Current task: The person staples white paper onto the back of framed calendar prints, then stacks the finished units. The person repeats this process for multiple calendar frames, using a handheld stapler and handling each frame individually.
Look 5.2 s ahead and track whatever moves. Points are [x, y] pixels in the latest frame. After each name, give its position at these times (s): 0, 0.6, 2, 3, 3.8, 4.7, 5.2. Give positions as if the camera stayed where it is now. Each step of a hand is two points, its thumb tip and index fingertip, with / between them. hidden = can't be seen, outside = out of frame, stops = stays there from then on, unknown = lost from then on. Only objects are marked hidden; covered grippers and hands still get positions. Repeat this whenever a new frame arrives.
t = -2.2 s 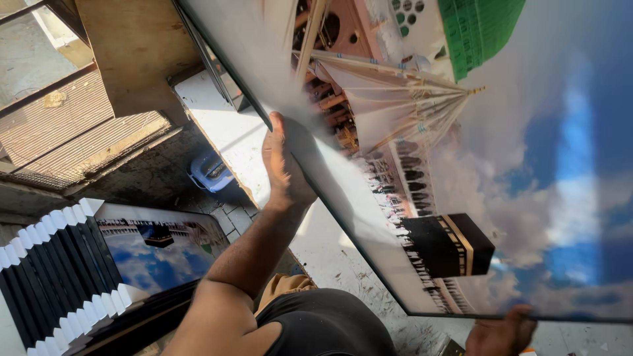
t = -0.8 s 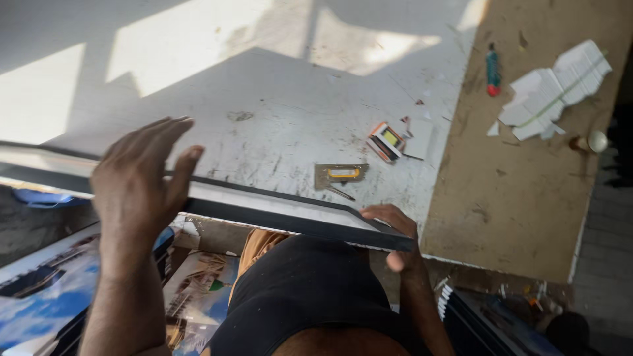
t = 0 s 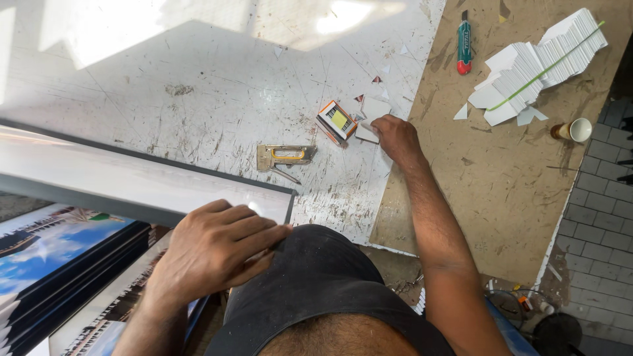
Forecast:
black-framed Kaaba and mosque print: [124, 181] [119, 207] [144, 223] [115, 216] [121, 215] [125, 220] [165, 198]
metal staple gun: [284, 157] [284, 157] [284, 157] [275, 219] [273, 206] [300, 160] [300, 160]
white paper corner protector: [375, 111] [362, 203] [299, 261] [261, 285] [263, 283] [284, 273] [331, 239]
white paper corner protector: hidden hidden hidden hidden hidden [374, 120] [470, 207]
left hand: [276, 249]/[279, 230] [303, 242]/[305, 221] [297, 276]/[307, 252] [247, 288]/[256, 272] [248, 283]/[256, 271] [265, 285]/[268, 260] [124, 197]/[103, 184]
right hand: [374, 129]/[373, 126] [375, 224]/[376, 215] [302, 244]/[306, 255] [285, 236]/[287, 226] [275, 219]/[287, 210] [382, 136]/[382, 132] [491, 243]/[489, 228]

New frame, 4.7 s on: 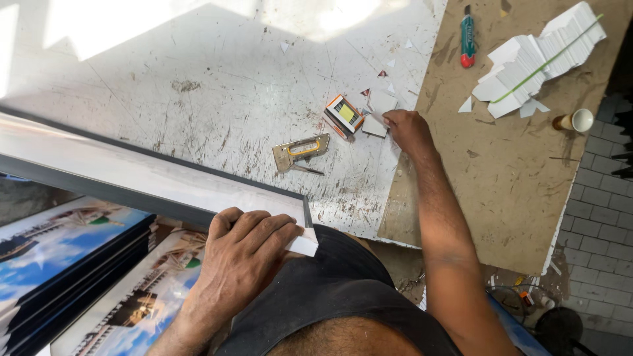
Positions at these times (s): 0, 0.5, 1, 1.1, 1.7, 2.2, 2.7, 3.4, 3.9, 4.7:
black-framed Kaaba and mosque print: [139, 178] [173, 167] [335, 210] [335, 212] [185, 196] [143, 184] [144, 189] [154, 202] [160, 207] [170, 202]
metal staple gun: [300, 152] [300, 152] [300, 152] [300, 152] [300, 152] [300, 152] [300, 152] [300, 152] [302, 138] [249, 250]
white paper corner protector: [305, 242] [347, 214] [578, 321] [526, 317] [193, 294] hidden hidden hidden hidden hidden
white paper corner protector: [382, 105] [497, 172] [366, 166] [372, 165] [203, 195] [142, 195] [148, 184] [144, 235] [141, 254] [150, 257]
left hand: [284, 256]/[289, 228] [130, 162]/[107, 146] [242, 192]/[255, 176] [180, 179]/[177, 162] [178, 199]/[170, 175] [167, 202]/[98, 170] [147, 203]/[129, 177] [137, 240]/[152, 222] [128, 257]/[153, 246] [140, 263]/[161, 243]
right hand: [390, 120]/[389, 117] [520, 205]/[515, 193] [383, 187]/[396, 190] [386, 181]/[401, 187] [196, 210]/[216, 203] [155, 195]/[151, 188] [159, 197]/[153, 174] [259, 142]/[274, 149] [293, 153]/[291, 137] [188, 248]/[220, 254]

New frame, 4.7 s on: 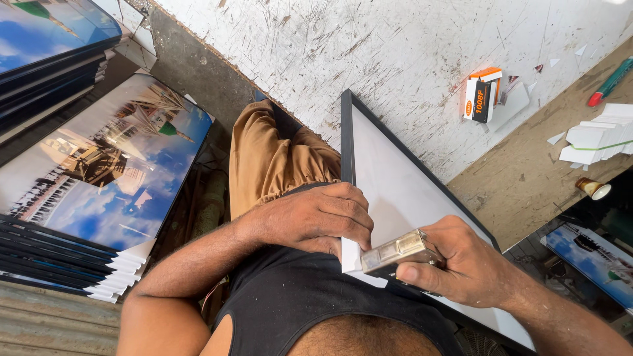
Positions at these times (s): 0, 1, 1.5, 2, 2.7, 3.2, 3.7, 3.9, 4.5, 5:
black-framed Kaaba and mosque print: [405, 208] [520, 223] outside [601, 171] [479, 232] [627, 312] [626, 310] outside [616, 306] [616, 304]
metal staple gun: [399, 254] [398, 86] stops
white paper corner protector: [356, 262] [454, 142] hidden hidden hidden hidden hidden hidden hidden hidden
white paper corner protector: hidden hidden hidden hidden hidden [499, 111] [522, 165] [547, 234] [534, 273] [529, 273]
left hand: [344, 266]/[368, 247] [338, 136]/[346, 99] unknown
right hand: [405, 268]/[402, 266] [521, 254]/[541, 242] outside [525, 257]/[516, 233] [444, 198]/[442, 192] [466, 131]/[477, 127] [523, 170]/[523, 167] [543, 249]/[538, 242] [512, 265]/[522, 265] [512, 273]/[521, 265]

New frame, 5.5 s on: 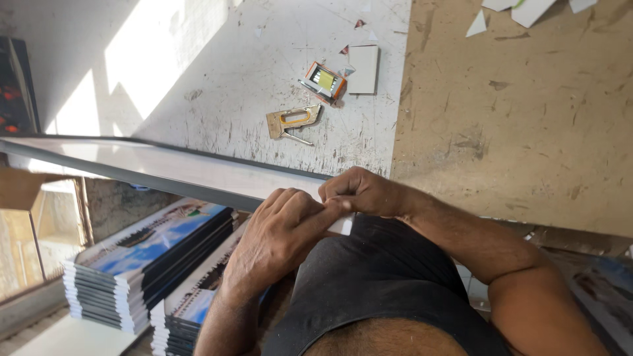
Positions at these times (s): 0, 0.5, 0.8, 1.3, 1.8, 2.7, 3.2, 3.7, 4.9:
black-framed Kaaba and mosque print: [158, 168] [143, 190] [166, 200] [186, 208] [182, 207] [136, 199] [138, 204] [263, 203] [150, 227]
metal staple gun: [293, 122] [274, 130] [296, 157] [352, 239] [316, 183] [304, 138] stops
white paper corner protector: [341, 223] [315, 251] [302, 261] [298, 266] [303, 260] [305, 235] [329, 237] hidden hidden
white paper corner protector: hidden hidden hidden hidden hidden [339, 66] [585, 118] [351, 146] [141, 224]
left hand: [330, 234]/[344, 205] [309, 266]/[310, 240] [294, 268]/[294, 249] [290, 265]/[292, 250] [295, 265]/[294, 250] [300, 253]/[290, 221] [221, 203]/[210, 194] [225, 199]/[221, 200] [152, 225]/[131, 209]
right hand: [336, 206]/[344, 214] [274, 154]/[272, 129] [284, 163]/[289, 159] [327, 246]/[335, 222] [309, 197]/[326, 184] [350, 69]/[352, 67] [514, 150]/[511, 138] [362, 191]/[399, 181] [146, 224]/[132, 219]

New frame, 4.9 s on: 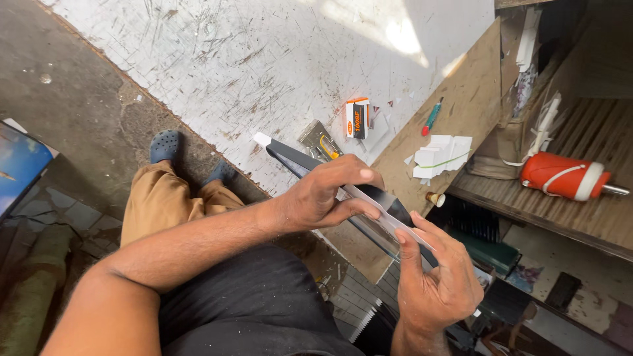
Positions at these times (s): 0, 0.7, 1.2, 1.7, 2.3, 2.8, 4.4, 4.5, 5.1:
black-framed Kaaba and mosque print: [371, 218] [310, 173] [356, 223] [350, 223] [344, 221] [354, 229] outside outside outside
metal staple gun: [321, 142] [321, 142] [321, 142] [324, 158] [340, 264] [324, 175] hidden hidden hidden
white paper corner protector: [261, 139] [267, 127] [280, 124] [284, 131] [287, 131] [283, 131] [425, 322] outside outside
white paper corner protector: [391, 220] [367, 230] [323, 275] [308, 286] [302, 286] [302, 279] hidden [457, 303] [366, 349]
left hand: [375, 219]/[371, 177] [353, 229]/[375, 197] [313, 269]/[331, 250] [298, 281]/[317, 261] [298, 282]/[314, 259] [296, 273]/[310, 257] [433, 290]/[449, 284] [410, 317]/[423, 314] outside
right hand: [399, 227]/[420, 225] [377, 208]/[367, 211] [346, 164]/[355, 158] [330, 172]/[333, 166] [345, 274]/[355, 278] [328, 193]/[337, 194] outside outside outside

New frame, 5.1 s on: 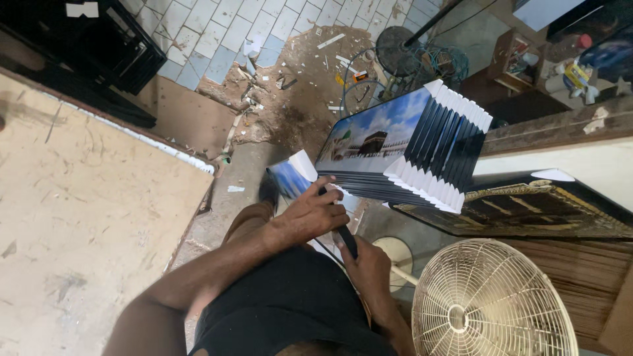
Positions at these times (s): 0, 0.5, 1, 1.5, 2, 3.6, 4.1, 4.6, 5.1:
black-framed Kaaba and mosque print: [300, 188] [348, 141] [360, 119] [326, 100] [326, 100] hidden hidden hidden hidden
white paper corner protector: [318, 240] [350, 219] [359, 178] [363, 165] hidden hidden hidden hidden hidden
white paper corner protector: [302, 163] [381, 108] [393, 86] [376, 76] hidden hidden hidden hidden hidden
left hand: [335, 222]/[341, 219] [216, 202]/[200, 184] [208, 217]/[190, 203] [178, 220]/[160, 204] [125, 257]/[115, 251] outside unknown
right hand: [339, 242]/[347, 243] [355, 176]/[363, 180] [365, 140]/[371, 143] [326, 147]/[345, 135] [257, 199]/[263, 192] outside outside outside outside

